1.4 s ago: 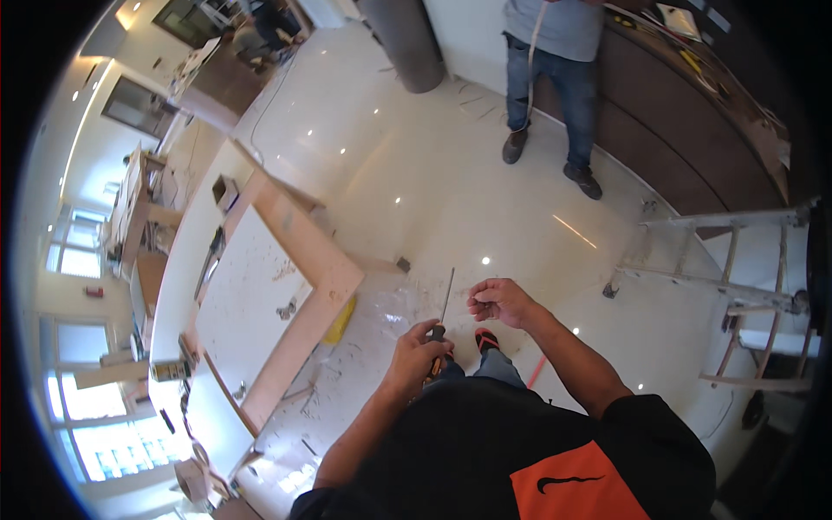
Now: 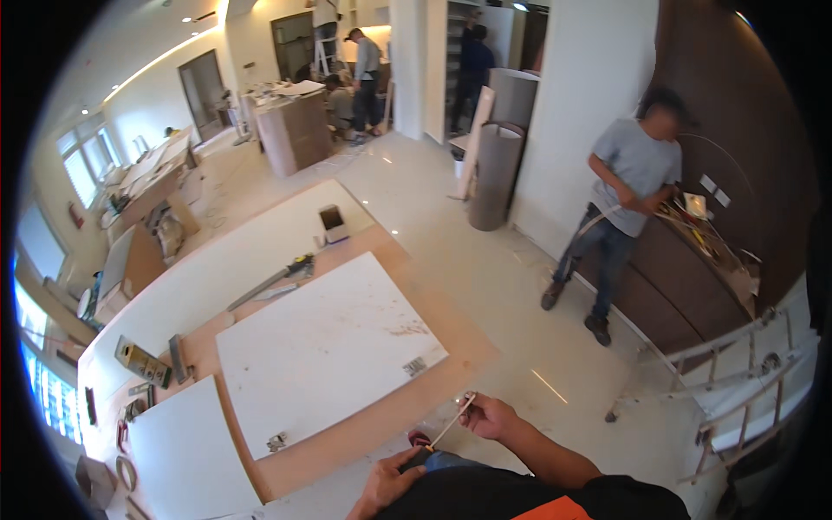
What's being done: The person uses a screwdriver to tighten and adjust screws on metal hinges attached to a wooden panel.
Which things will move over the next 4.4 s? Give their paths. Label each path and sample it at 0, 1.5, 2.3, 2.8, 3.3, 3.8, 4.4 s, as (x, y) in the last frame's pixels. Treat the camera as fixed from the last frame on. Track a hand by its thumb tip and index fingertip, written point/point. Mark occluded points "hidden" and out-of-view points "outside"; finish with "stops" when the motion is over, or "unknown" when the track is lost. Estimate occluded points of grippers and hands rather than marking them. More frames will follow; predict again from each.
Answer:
screwdriver with black and orange handle: (433, 445) (309, 444) (311, 452) (284, 453) (269, 424) (252, 436) (259, 435)
left hand: (422, 466)/(418, 446) (283, 447)/(298, 442) (285, 454)/(295, 446) (274, 455)/(280, 447) (244, 428)/(249, 419) (226, 432)/(230, 432) (232, 428)/(239, 427)
right hand: (469, 390)/(467, 393) (379, 421)/(380, 423) (371, 439)/(373, 439) (356, 436)/(359, 436) (319, 420)/(317, 419) (297, 443)/(289, 435) (301, 446)/(293, 438)

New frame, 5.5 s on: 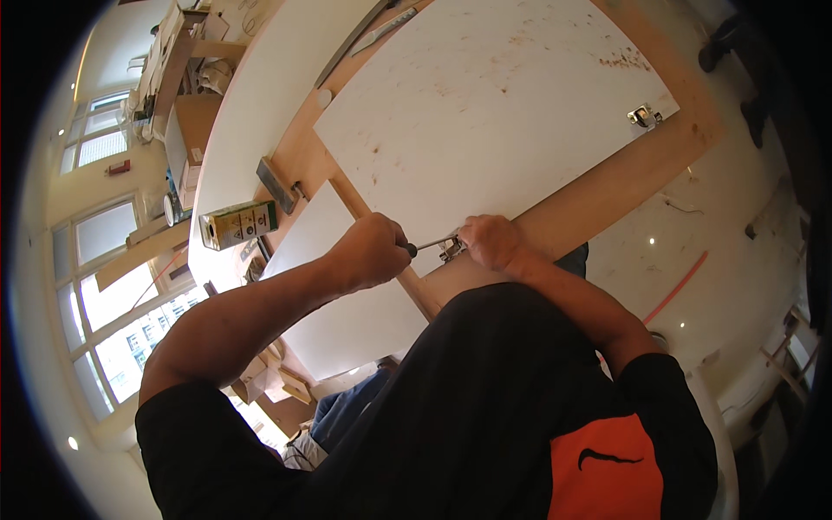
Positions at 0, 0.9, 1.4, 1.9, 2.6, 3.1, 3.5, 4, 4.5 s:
screwdriver with black and orange handle: (415, 248) (407, 249) (413, 242) (436, 241) (416, 243) (432, 240) (412, 245) stops
left hand: (406, 253)/(402, 250) (398, 271)/(398, 267) (400, 254)/(396, 251) (409, 260)/(405, 252) (406, 245)/(400, 236) (409, 264)/(402, 259) (400, 262)/(395, 265) (397, 250)/(396, 255) (403, 246)/(397, 247)

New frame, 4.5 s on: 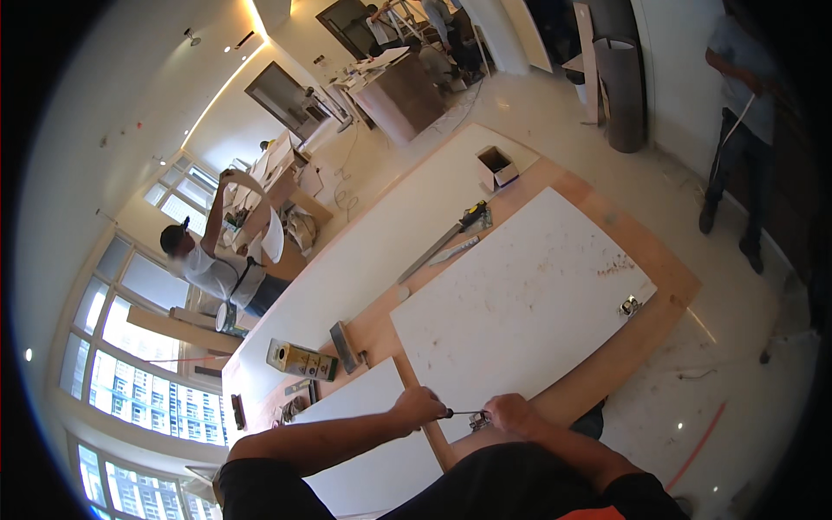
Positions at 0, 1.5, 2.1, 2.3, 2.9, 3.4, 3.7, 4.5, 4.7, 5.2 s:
left hand: (444, 406)/(440, 407) (445, 425)/(438, 429) (447, 426)/(442, 432) (437, 433)/(433, 433) (440, 431)/(436, 430) (442, 425)/(440, 429) (434, 436)/(433, 428) (438, 427)/(438, 418) (438, 408)/(436, 413) (444, 421)/(437, 419)

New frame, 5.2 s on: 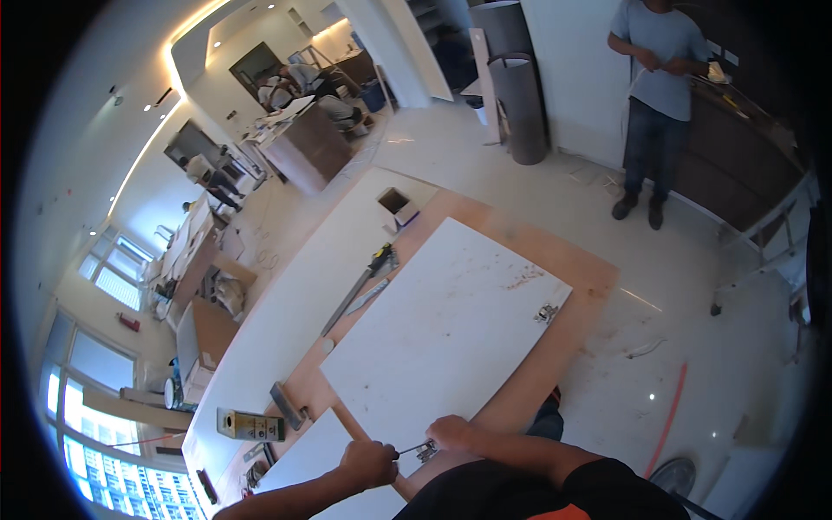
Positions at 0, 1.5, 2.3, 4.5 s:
screwdriver with black and orange handle: (397, 455) (392, 462) (392, 457) (429, 413)

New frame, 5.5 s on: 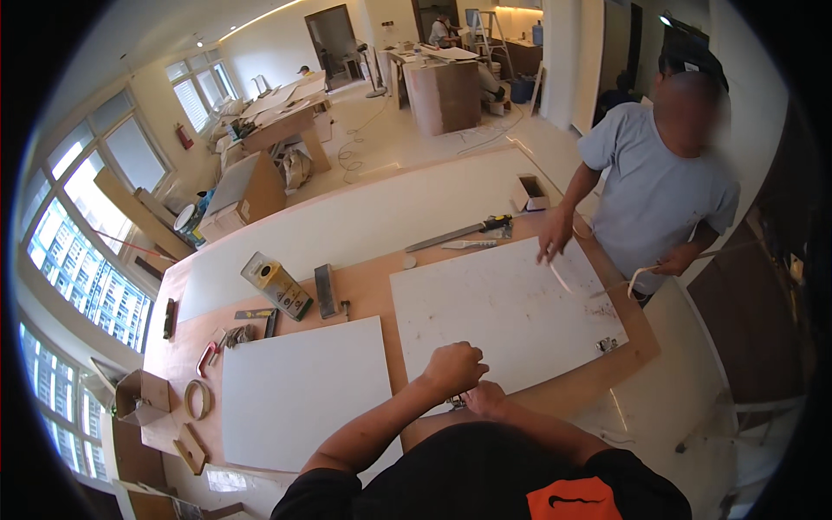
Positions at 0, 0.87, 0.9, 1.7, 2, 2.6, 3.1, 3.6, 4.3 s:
screwdriver with black and orange handle: (464, 391) (434, 390) (433, 391) (443, 395) (435, 393) (446, 391) (442, 391) (449, 391) (413, 412)
left hand: (487, 362)/(476, 355) (440, 388)/(434, 391) (437, 389)/(431, 390) (433, 396)/(430, 392) (442, 387)/(436, 388) (443, 381)/(439, 379) (432, 389)/(426, 386) (436, 386)/(432, 387) (406, 414)/(407, 411)
right hand: (459, 389)/(470, 392) (469, 397)/(463, 397) (468, 397)/(463, 397) (470, 397)/(462, 396) (471, 400)/(462, 397) (468, 395)/(461, 394) (467, 394)/(461, 393) (471, 399)/(460, 395) (454, 412)/(464, 398)

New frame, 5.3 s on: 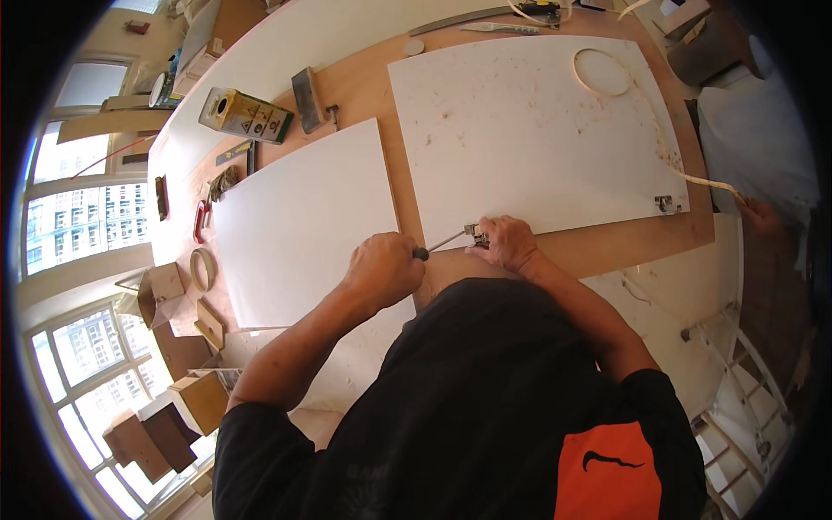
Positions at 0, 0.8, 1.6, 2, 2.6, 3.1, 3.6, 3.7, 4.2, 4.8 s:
screwdriver with black and orange handle: (422, 253) (425, 256) (453, 242) (449, 250) (458, 244) (446, 257) stops
left hand: (412, 257)/(413, 254) (413, 258)/(415, 260) (433, 259)/(427, 262) (440, 253)/(435, 255) (439, 269)/(433, 260) (433, 283)/(430, 262) (445, 274)/(442, 280) (437, 277)/(431, 278) (440, 261)/(439, 266) (436, 256)/(428, 257)

